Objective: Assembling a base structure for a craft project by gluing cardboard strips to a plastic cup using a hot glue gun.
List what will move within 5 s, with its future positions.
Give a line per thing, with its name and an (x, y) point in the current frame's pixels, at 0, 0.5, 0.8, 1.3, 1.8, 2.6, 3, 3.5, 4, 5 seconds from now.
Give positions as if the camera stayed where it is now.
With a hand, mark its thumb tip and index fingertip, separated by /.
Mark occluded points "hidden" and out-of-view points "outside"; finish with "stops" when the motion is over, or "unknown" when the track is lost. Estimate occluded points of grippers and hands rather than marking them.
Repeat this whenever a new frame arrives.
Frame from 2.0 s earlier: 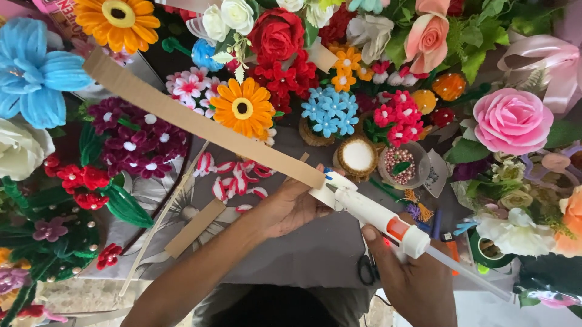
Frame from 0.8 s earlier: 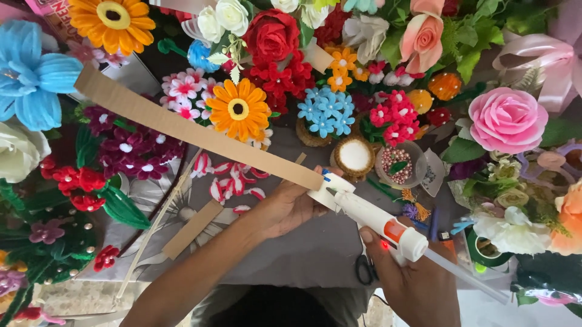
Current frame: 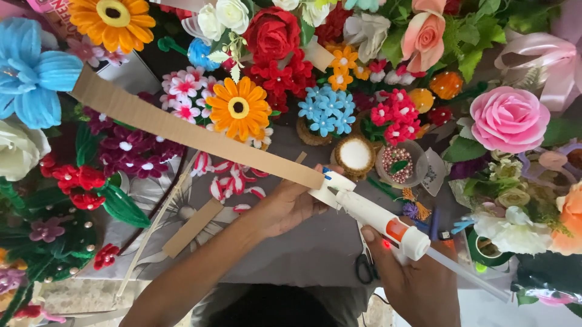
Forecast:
white hot glue gun: (384, 223) (398, 226) (400, 228) (410, 246) (381, 224) (402, 195) (402, 195) (397, 198) (394, 198) (386, 198)
white plastic cup: (331, 190) (332, 185) (331, 183) (326, 194) (303, 186) (326, 141) (327, 138) (324, 136) (321, 135) (318, 137)
long cardboard strip: (193, 135) (198, 120) (218, 124) (202, 120) (192, 128) (226, 61) (224, 53) (221, 50) (224, 52) (229, 54)
left hand: (319, 170)/(342, 173) (316, 167)/(339, 168) (314, 167)/(339, 168) (302, 169)/(337, 176) (266, 166)/(323, 168) (288, 120)/(311, 115) (293, 119)/(314, 111) (298, 120)/(308, 109) (300, 120)/(309, 109) (299, 120)/(320, 118)
right hand: (367, 236)/(388, 255) (381, 241)/(394, 265) (384, 241)/(398, 264) (392, 258)/(398, 249) (368, 240)/(374, 256) (383, 202)/(386, 220) (382, 203)/(387, 219) (379, 205)/(381, 214) (375, 205)/(379, 220) (370, 206)/(370, 218)

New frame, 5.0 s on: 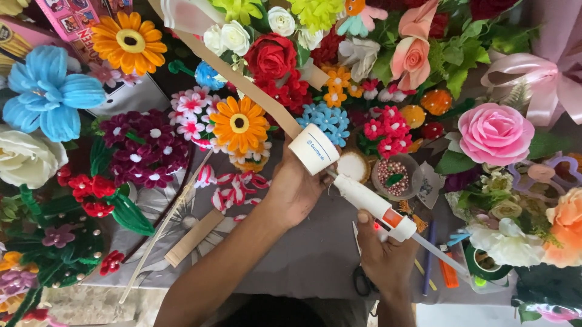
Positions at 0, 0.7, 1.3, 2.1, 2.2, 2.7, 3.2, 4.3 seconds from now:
white hot glue gun: (376, 207) (373, 226) (357, 225) (337, 236) stops
white plastic cup: (314, 150) (315, 184) (310, 220) (298, 276) (296, 276) (320, 210) (325, 202) (318, 193)
long cardboard strip: (232, 75) (241, 97) (236, 118) (279, 132) (295, 132) (371, 92) (371, 83) (395, 195)
left hand: (295, 135)/(315, 132) (286, 161)/(297, 152) (289, 191)/(312, 190) (282, 224)/(305, 232) (284, 222)/(312, 238) (303, 159)/(340, 203) (320, 198)/(332, 183) (317, 178)/(324, 182)
right hand: (362, 215)/(362, 227) (354, 239)/(359, 260) (342, 224)/(364, 256) (323, 247)/(303, 220) (306, 253)/(294, 232) (320, 175)/(329, 180) (324, 166)/(334, 177) (320, 174)/(320, 180)

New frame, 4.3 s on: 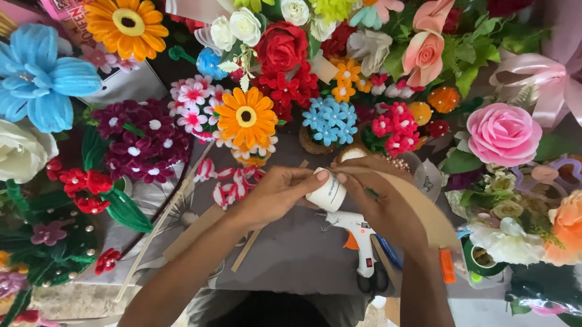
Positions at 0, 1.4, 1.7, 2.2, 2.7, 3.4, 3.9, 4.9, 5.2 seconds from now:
white plastic cup: (326, 191) (320, 190) (327, 194) (336, 199) (334, 201) (328, 202) (327, 202) (320, 189) (320, 188)
long cardboard strip: (409, 195) (329, 251) (347, 248) (404, 207) (408, 203) (406, 190) (377, 213) (343, 241) (334, 243)
left hand: (327, 176)/(332, 180) (327, 172)/(332, 182) (332, 168)/(337, 187) (330, 199)/(333, 170) (334, 224)/(338, 168) (326, 226)/(333, 181) (329, 225)/(334, 182) (325, 206)/(331, 179) (325, 207)/(331, 177)
right hand: (334, 173)/(333, 179) (329, 235)/(330, 173) (332, 222)/(333, 171) (335, 223)/(334, 181) (338, 225)/(334, 187) (347, 197)/(337, 179) (342, 195)/(334, 185) (336, 203)/(332, 190) (332, 207)/(329, 195)

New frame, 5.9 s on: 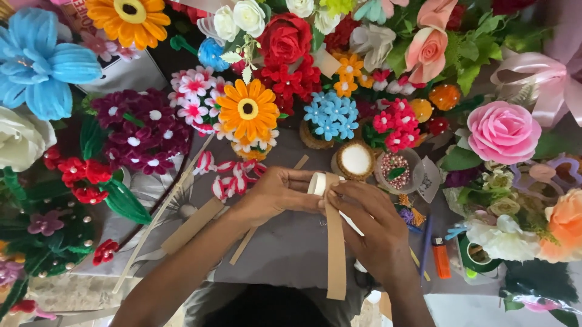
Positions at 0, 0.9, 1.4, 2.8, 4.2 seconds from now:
white plastic cup: (324, 188) (327, 193) (334, 195) (301, 178) (319, 183)
long cardboard strip: (336, 238) (323, 222) (339, 194) (311, 208) (359, 196)
left hand: (324, 205)/(332, 180) (321, 218)/(334, 176) (330, 222)/(337, 168) (305, 197)/(294, 165) (309, 182)/(319, 177)
right hand: (333, 212)/(332, 197) (337, 233)/(327, 221) (342, 209)/(340, 161) (336, 210)/(325, 173) (335, 213)/(349, 173)

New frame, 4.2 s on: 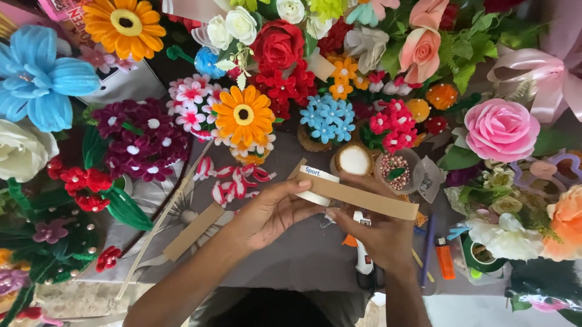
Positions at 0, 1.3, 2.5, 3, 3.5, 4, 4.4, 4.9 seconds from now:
white hot glue gun: (362, 227) (362, 227) (362, 227) (362, 227) (362, 227) (362, 227) (357, 227) (404, 229)
white plastic cup: (316, 185) (315, 189) (310, 191) (305, 191) (304, 202) (298, 194) stops
long cardboard strip: (356, 197) (359, 199) (356, 195) (349, 188) (337, 211) (314, 190) (315, 181) (323, 163)
left hand: (306, 184)/(317, 179) (314, 202)/(320, 175) (312, 197)/(322, 173) (294, 184)/(317, 184) (286, 186)/(317, 191) (279, 169)/(323, 185) (285, 167)/(323, 185) (297, 168)/(313, 195)
right hand: (333, 215)/(345, 175) (349, 201)/(346, 190) (341, 192)/(341, 186) (330, 215)/(338, 183) (327, 218)/(330, 185) (359, 220)/(377, 214) (348, 246)/(368, 250) (393, 251)/(390, 248)

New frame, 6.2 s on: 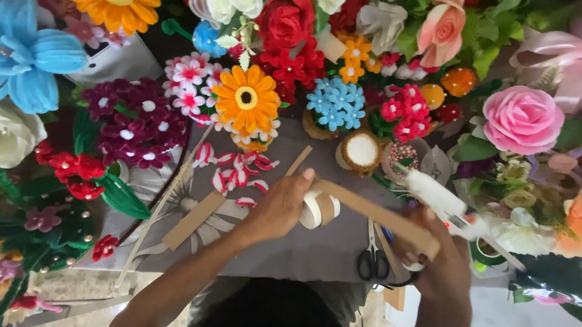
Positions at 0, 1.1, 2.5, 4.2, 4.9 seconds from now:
white hot glue gun: (441, 202) (402, 211) (380, 213) (380, 216) (381, 223)
white plastic cup: (319, 207) (322, 204) (317, 200) (315, 196) (316, 193)
long cardboard strip: (373, 212) (362, 231) (361, 201) (360, 192) (341, 160)
left hand: (310, 169)/(307, 203) (321, 184)/(315, 202) (305, 176)/(320, 178) (303, 171)/(316, 174) (299, 163)/(324, 186)
right hand: (426, 213)/(406, 235) (368, 221)/(373, 226) (359, 215)/(374, 219) (409, 228)/(363, 221) (359, 228)/(366, 221)

